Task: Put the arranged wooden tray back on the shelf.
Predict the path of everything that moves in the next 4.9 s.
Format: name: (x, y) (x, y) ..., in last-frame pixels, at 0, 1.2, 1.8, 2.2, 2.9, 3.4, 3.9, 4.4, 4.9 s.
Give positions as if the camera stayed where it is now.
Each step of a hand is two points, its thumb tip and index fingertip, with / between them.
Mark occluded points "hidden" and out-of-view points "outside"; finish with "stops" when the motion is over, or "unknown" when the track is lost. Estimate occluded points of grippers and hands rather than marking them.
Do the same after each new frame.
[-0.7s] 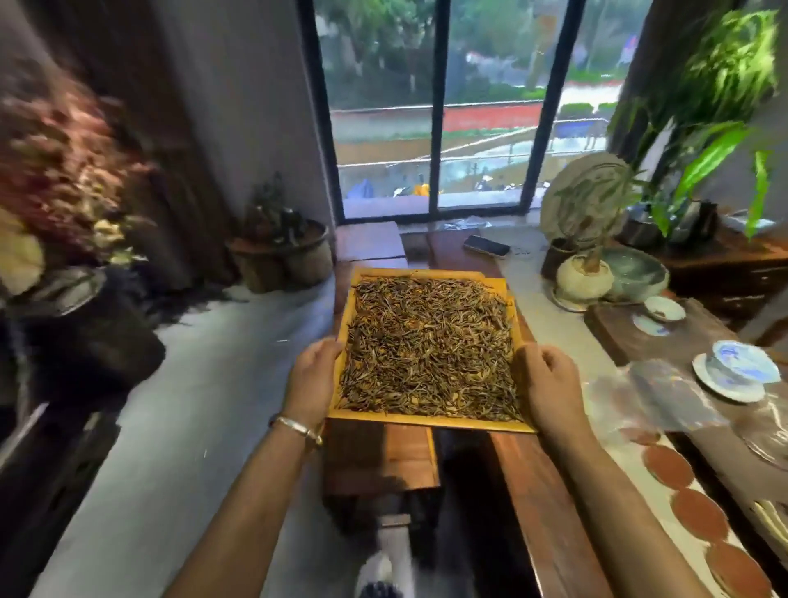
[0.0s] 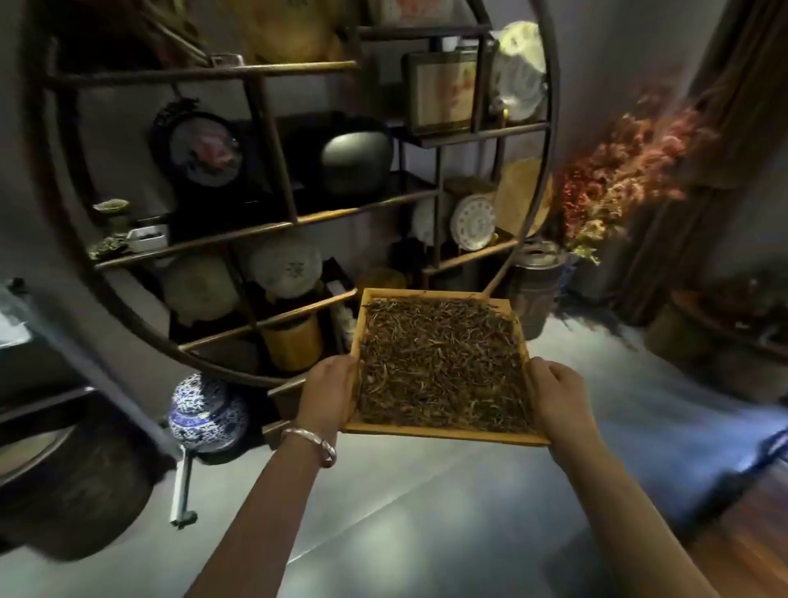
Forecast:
square wooden tray of tea leaves: (442, 364) (247, 236) (226, 235) (230, 234) (231, 231) (230, 222) (238, 218) stops
left hand: (352, 357)/(371, 369) (194, 246)/(207, 246) (176, 241)/(184, 240) (182, 241)/(187, 248) (179, 241)/(189, 247) (204, 257)/(193, 244) (210, 247)/(200, 240) (211, 243)/(202, 239) (211, 241)/(202, 237)
right hand: (529, 355)/(526, 389) (288, 216)/(289, 221) (264, 219)/(258, 224) (270, 219)/(264, 218) (268, 213)/(268, 218) (271, 237)/(267, 222) (279, 233)/(280, 224) stops

